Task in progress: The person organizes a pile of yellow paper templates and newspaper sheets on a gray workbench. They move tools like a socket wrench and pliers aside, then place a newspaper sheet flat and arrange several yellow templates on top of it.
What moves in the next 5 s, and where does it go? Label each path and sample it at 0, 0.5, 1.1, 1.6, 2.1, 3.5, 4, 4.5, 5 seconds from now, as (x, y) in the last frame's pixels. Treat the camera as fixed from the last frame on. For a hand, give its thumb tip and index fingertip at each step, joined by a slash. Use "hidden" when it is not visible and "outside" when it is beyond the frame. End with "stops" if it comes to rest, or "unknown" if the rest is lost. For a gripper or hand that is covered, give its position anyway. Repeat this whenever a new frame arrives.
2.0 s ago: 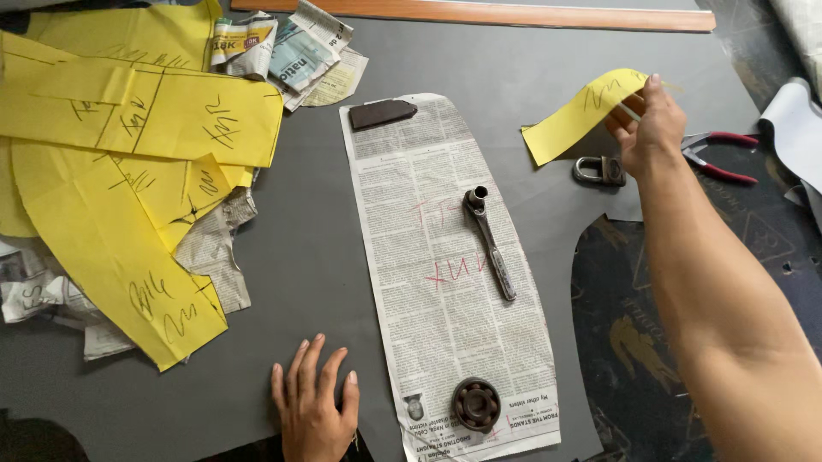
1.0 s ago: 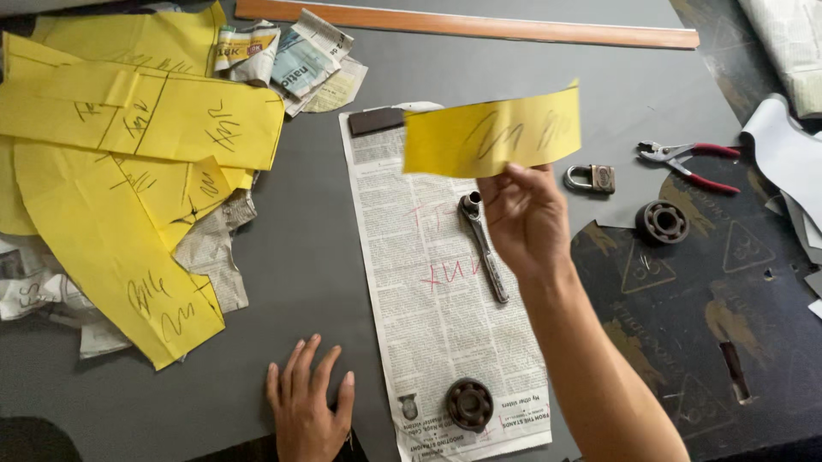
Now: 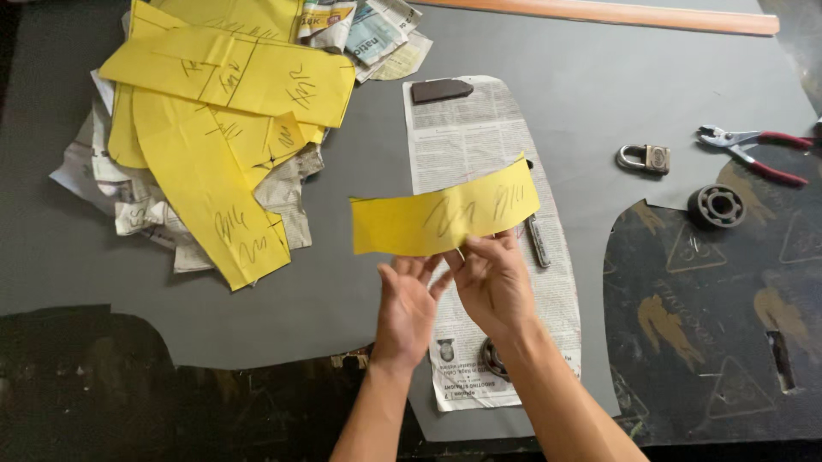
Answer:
short rectangular yellow paper strip: (446, 217) (417, 233) (427, 228) (419, 223) (405, 228) (627, 116) (619, 121) stops
curved yellow template marked SK: (266, 144) (266, 144) (266, 144) (266, 144) (266, 144) (266, 144) (266, 144) (253, 148) (328, 217)
left hand: (385, 268)/(429, 239) (361, 239)/(360, 242) (341, 239)/(352, 255) (339, 241)/(349, 254) (335, 249)/(342, 246) (362, 256)/(354, 245) (365, 266)/(356, 245) (357, 265)/(348, 245) (365, 266)/(351, 237)
right hand: (471, 242)/(479, 206) (485, 232)/(482, 219) (508, 216)/(507, 208) (507, 208)/(505, 199) (393, 243)/(378, 199) (637, 106)/(639, 104) (379, 106)/(377, 96) (294, 137)/(310, 138) (435, 240)/(432, 240)

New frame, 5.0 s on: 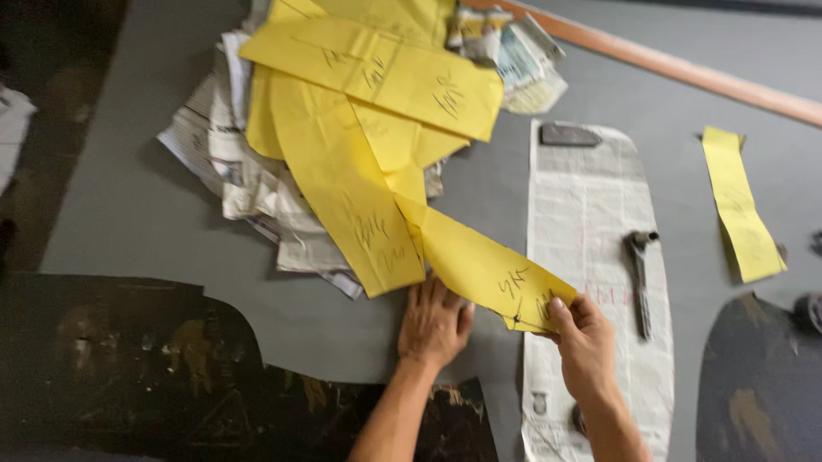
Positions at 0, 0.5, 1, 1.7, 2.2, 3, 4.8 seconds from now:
curved yellow template marked SK: (443, 244) (512, 287) (573, 300) (582, 313) (583, 305) (580, 304) hidden
left hand: (471, 304)/(460, 269) (477, 307)/(460, 275) (476, 311)/(465, 271) (473, 313)/(467, 277) stops
right hand: (556, 297)/(545, 293) (635, 389)/(619, 379) (666, 455)/(648, 425) (615, 461)/(592, 436) (602, 447)/(584, 420) (588, 450)/(579, 412) unknown

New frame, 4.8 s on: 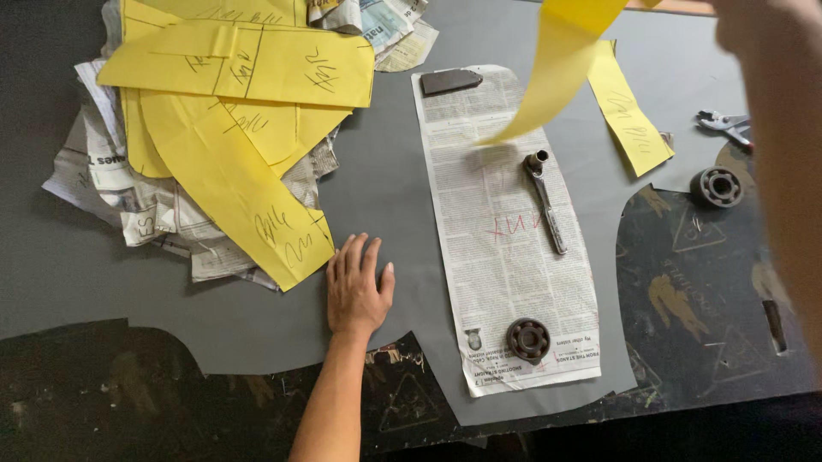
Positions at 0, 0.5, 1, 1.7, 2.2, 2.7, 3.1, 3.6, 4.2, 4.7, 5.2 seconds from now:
curved yellow template marked SK: hidden hidden (590, 49) (518, 73) stops
dark round ball bearing: (528, 340) (528, 340) (528, 340) (528, 340) (528, 340) (528, 340) (528, 340) (528, 340) (528, 340) (522, 348) (477, 374)
left hand: (389, 267)/(374, 239) (383, 268)/(369, 240) (380, 261)/(364, 234) (375, 267)/(361, 239) (384, 271)/(371, 243) (389, 284)/(374, 254) (473, 369)/(459, 320) (476, 393)/(468, 340) (473, 393)/(463, 340) (474, 395)/(463, 342) (474, 408)/(460, 346)

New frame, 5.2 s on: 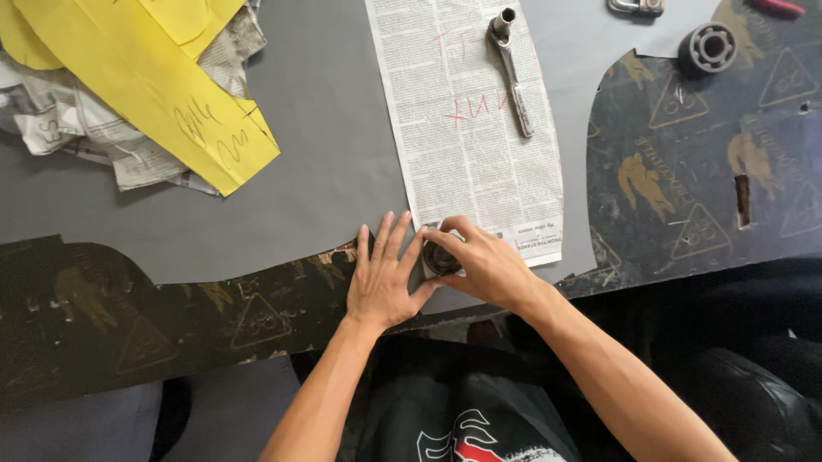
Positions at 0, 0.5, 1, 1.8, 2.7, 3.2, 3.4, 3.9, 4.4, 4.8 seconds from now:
dark round ball bearing: (708, 49) (708, 49) (708, 49) (549, 189) (523, 210) stops
metal socket wrench: (511, 73) (511, 73) (511, 73) (511, 73) (511, 73) (498, 21) outside outside outside outside
left hand: (438, 283)/(421, 225) (440, 282)/(427, 226) (505, 230)/(507, 215) (603, 301)/(618, 280) (461, 26)/outside outside outside outside outside outside
right hand: (443, 284)/(424, 230) (539, 251)/(540, 225) (675, 85)/(716, 41) (563, 217)/(561, 148) (515, 51)/(531, 32) outside outside outside outside outside

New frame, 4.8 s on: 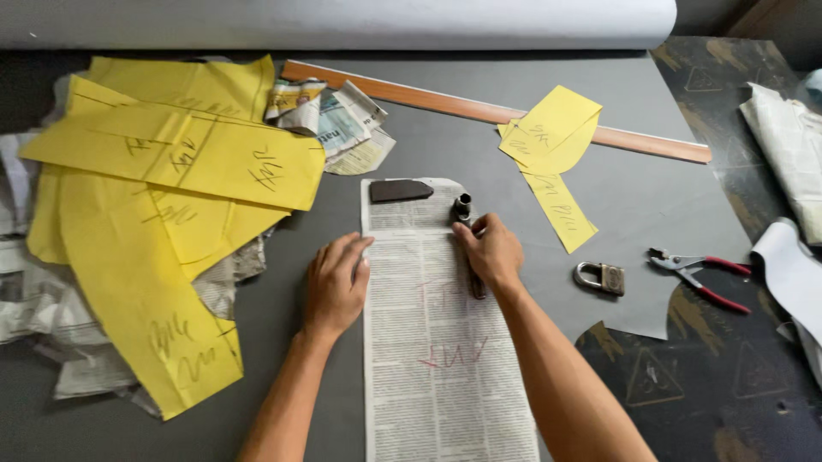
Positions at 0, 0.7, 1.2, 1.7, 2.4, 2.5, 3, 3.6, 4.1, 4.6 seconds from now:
short rectangular yellow paper strip: (550, 195) (550, 195) (550, 195) (550, 195) (550, 195) (550, 195) (550, 195) (550, 195) (550, 195) (540, 209)
curved yellow template marked SK: (555, 128) (555, 128) (555, 128) (555, 128) (555, 128) (555, 128) (555, 128) (560, 167) (539, 199) (549, 212)
metal padlock: (600, 278) (600, 278) (600, 278) (600, 278) (611, 354) (605, 378) (604, 402) stops
left hand: (372, 258)/(376, 234) (391, 206)/(384, 177) (389, 199)/(380, 172) (324, 265)/(314, 243) (333, 269)/(322, 248) (334, 273)/(323, 252) (334, 274)/(324, 253) (331, 273)/(322, 250) (345, 273)/(331, 247) (536, 282)/(540, 257)
right hand: (456, 226)/(478, 231) (457, 223)/(470, 223) (457, 219)/(476, 224) (500, 210)/(503, 207) (589, 355)/(606, 337) (586, 375)/(602, 354) (578, 228)/(584, 204) (569, 193)/(581, 174) (547, 240)/(556, 221) (594, 206)/(616, 178)

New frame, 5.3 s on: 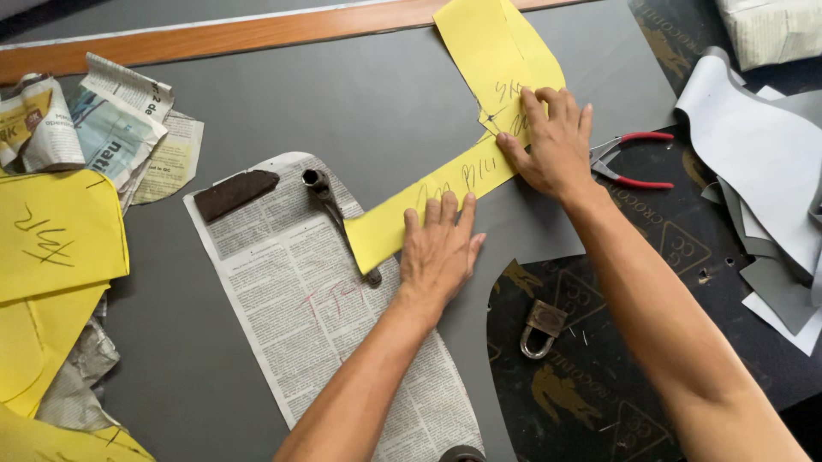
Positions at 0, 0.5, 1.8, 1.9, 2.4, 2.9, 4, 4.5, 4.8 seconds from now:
short rectangular yellow paper strip: (434, 199) (457, 197) (493, 229) (492, 229) (485, 246) (489, 265) (457, 220) (470, 217) (472, 217)
curved yellow template marked SK: (503, 64) (482, 91) (482, 91) (482, 91) (482, 91) (482, 91) (482, 91) hidden hidden
long curved yellow template marked Blk: (45, 443) (45, 443) (45, 443) (45, 443) (45, 443) (45, 443) outside outside outside
left hand: (482, 237)/(470, 194) (502, 240)/(492, 191) (490, 324)/(461, 274) (487, 327)/(459, 277) (476, 346)/(454, 295) (180, 423)/(140, 409) outside outside outside
right hand: (502, 138)/(528, 93) (553, 78)/(561, 50) (539, 246)/(541, 210) (539, 249)/(541, 213) (534, 256)/(547, 230) unknown

